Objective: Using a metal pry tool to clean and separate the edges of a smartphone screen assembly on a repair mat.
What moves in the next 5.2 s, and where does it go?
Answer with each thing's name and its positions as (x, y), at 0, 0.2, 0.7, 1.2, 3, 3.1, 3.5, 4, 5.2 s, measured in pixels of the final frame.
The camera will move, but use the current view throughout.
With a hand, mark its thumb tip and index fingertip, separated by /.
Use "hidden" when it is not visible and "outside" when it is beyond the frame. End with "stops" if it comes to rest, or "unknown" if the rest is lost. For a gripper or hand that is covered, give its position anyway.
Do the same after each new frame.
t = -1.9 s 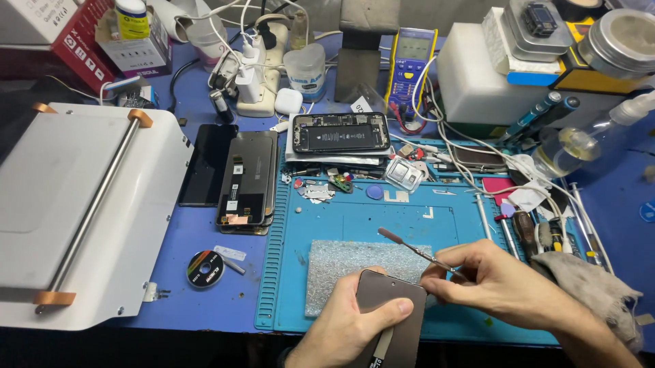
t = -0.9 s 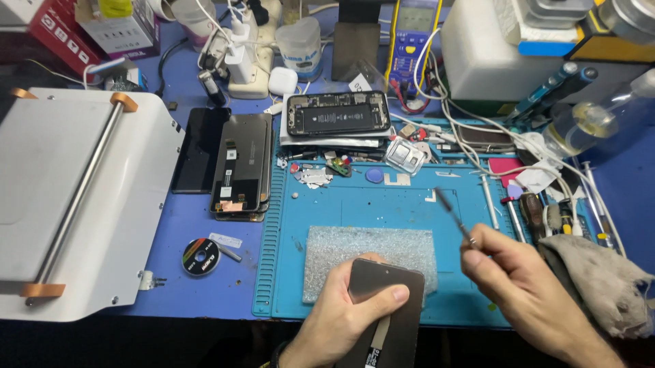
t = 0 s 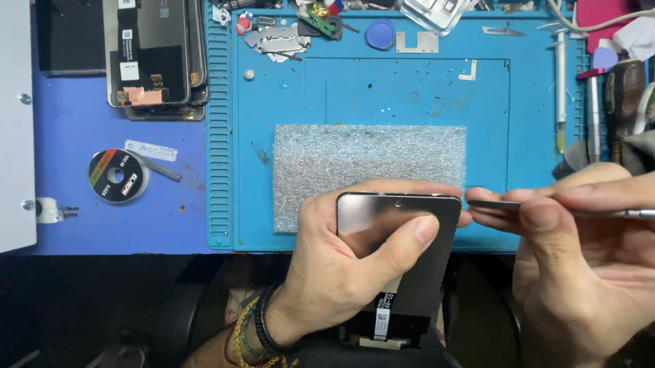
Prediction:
smartphone screen assembly with flex cable: (394, 271) (394, 268) (395, 271) (392, 266) (353, 274) (352, 273) (346, 270) (342, 269) (338, 271)
metal pry tool: (599, 213) (595, 221) (579, 235) (560, 264) hidden (483, 243) (510, 235) (459, 238) (510, 257)
left hand: (433, 225)/(452, 196) (435, 223)/(451, 198) (432, 222)/(447, 198) (407, 196)/(429, 164) (358, 257)/(378, 239) (358, 255)/(378, 237) (349, 259)/(376, 237) (349, 254)/(373, 233) (340, 259)/(371, 231)
right hand: (540, 187)/(575, 192) (541, 194)/(575, 200) (534, 209)/(577, 215) (521, 246)/(480, 198) unknown

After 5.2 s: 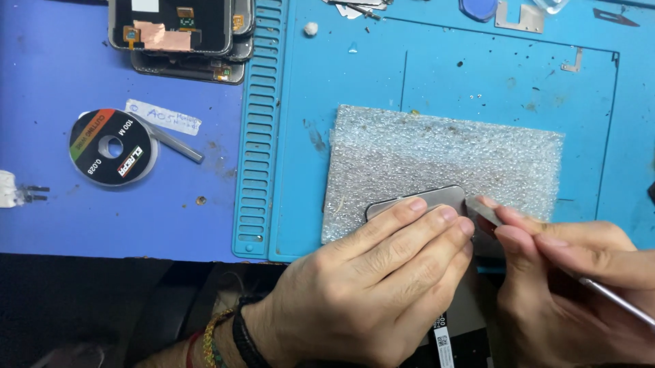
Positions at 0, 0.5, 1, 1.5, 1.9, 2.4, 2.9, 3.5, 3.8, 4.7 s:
metal pry tool: (578, 278) (570, 277) (571, 276) (569, 279) (573, 274) (570, 275) (563, 271) (572, 259) (570, 253) (566, 259)
right hand: (544, 247)/(505, 219) (526, 238)/(494, 231) (507, 197)/(502, 234) (507, 205)/(499, 237) (504, 200)/(514, 242) (498, 203)/(507, 246) (489, 207)/(499, 244) (494, 194)/(516, 234) (488, 195)/(513, 232) (485, 202)/(511, 234)

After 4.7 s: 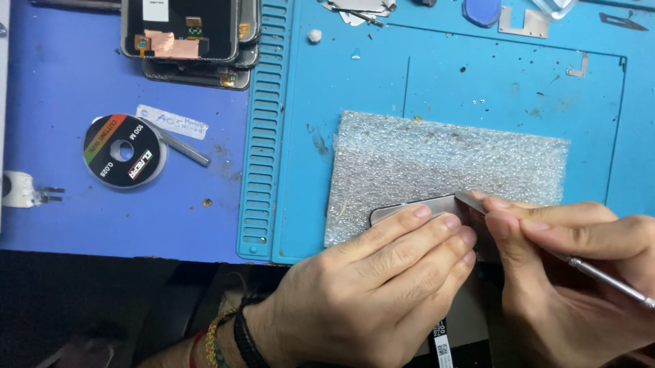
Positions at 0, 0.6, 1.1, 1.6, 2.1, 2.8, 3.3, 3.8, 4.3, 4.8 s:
smartphone screen assembly with flex cable: (433, 304) (433, 302) (434, 301) (435, 302) (439, 301) (448, 309) (458, 309) (491, 367) (557, 297) (648, 332)
metal pry tool: (573, 262) (581, 257) (577, 257) (577, 259) (579, 262) (612, 264) (606, 264) outside outside outside
left hand: (450, 288)/(474, 254) (460, 281)/(474, 256) (458, 281)/(473, 254) (459, 282)/(476, 254) (458, 286)/(481, 256) (465, 283)/(484, 258) (469, 286)/(489, 259) outside (580, 317)/(530, 137) outside
right hand: (491, 203)/(517, 235) (493, 197)/(527, 241) (496, 189)/(518, 238) (494, 195)/(520, 235) (494, 205)/(536, 239) (521, 201)/(556, 243) (518, 205)/(569, 246) outside/(549, 273) (642, 246)/(604, 276) outside

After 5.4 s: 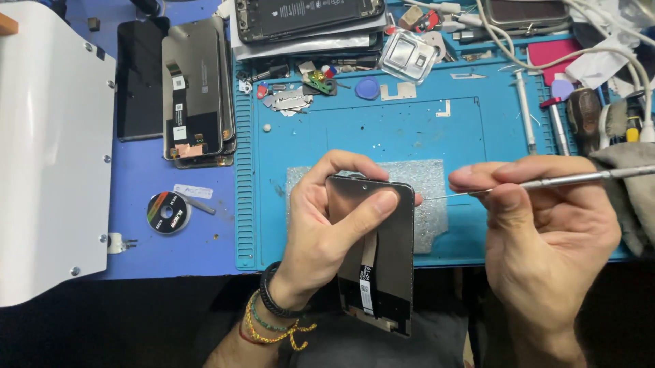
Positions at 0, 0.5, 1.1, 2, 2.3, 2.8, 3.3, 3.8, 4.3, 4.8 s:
smartphone screen assembly with flex cable: (372, 254) (382, 233) (398, 221) (386, 228) (386, 227) (386, 224) (387, 226) stops
metal pry tool: (548, 183) (511, 188) (511, 208) (515, 206) (513, 205) (514, 205) (510, 214) stops
left hand: (394, 197)/(382, 175) (402, 189)/(386, 175) (409, 184)/(399, 174) (410, 186)/(405, 176) (410, 185)/(405, 177) (410, 184)/(405, 176) (412, 186)/(407, 180) stops
right hand: (506, 178)/(513, 173) (478, 173)/(507, 176) (469, 175)/(487, 216) (474, 179)/(503, 193) (472, 177)/(501, 194) (479, 181)/(510, 202) (467, 181)/(501, 205) (466, 177)/(496, 202) (477, 182)/(511, 211) (473, 182)/(500, 207)

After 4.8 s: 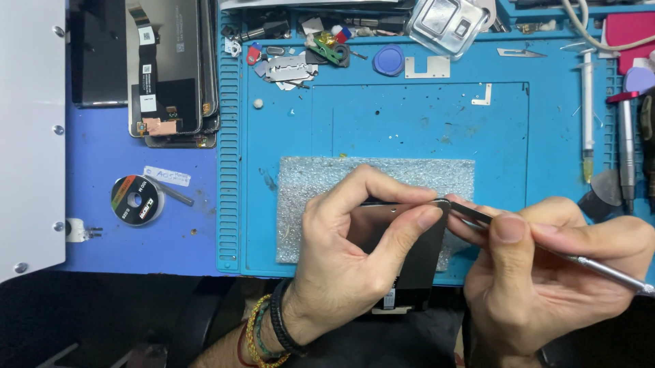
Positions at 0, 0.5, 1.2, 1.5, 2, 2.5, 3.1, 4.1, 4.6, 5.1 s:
right hand: (511, 204)/(542, 238) (508, 204)/(545, 233) (514, 208)/(546, 234) (514, 206)/(547, 233) (515, 209)/(548, 237) (513, 217)/(547, 249) (511, 216)/(546, 248) (511, 220)/(547, 244) (515, 210)/(547, 234) (514, 216)/(548, 239)

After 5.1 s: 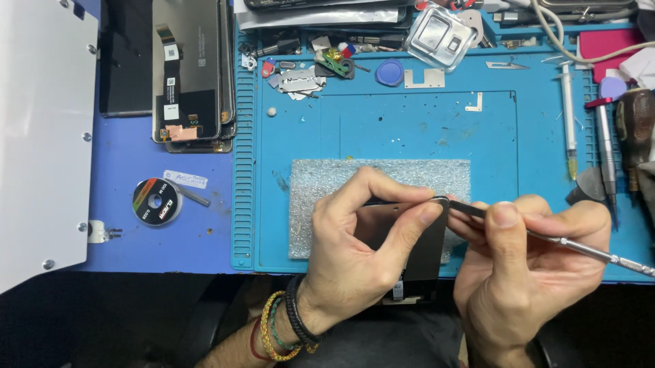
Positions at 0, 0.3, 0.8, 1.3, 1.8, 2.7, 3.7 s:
smartphone screen assembly with flex cable: (401, 252) (400, 252) (396, 256) (397, 258) (397, 263) (395, 266) (410, 268)
metal pry tool: (556, 239) (557, 240) (558, 242) (566, 241) (576, 241) (596, 224) (609, 230)
left hand: (434, 208)/(424, 199) (434, 208)/(427, 200) (433, 209)/(426, 201) (436, 212)/(424, 204) (438, 219)/(425, 207) (442, 221)/(421, 153) (447, 233)/(434, 164)
right hand: (506, 204)/(537, 224) (508, 206)/(539, 227) (505, 205)/(540, 227) (513, 204)/(550, 225) (517, 204)/(559, 229) (503, 202)/(552, 212) (496, 219)/(531, 228)

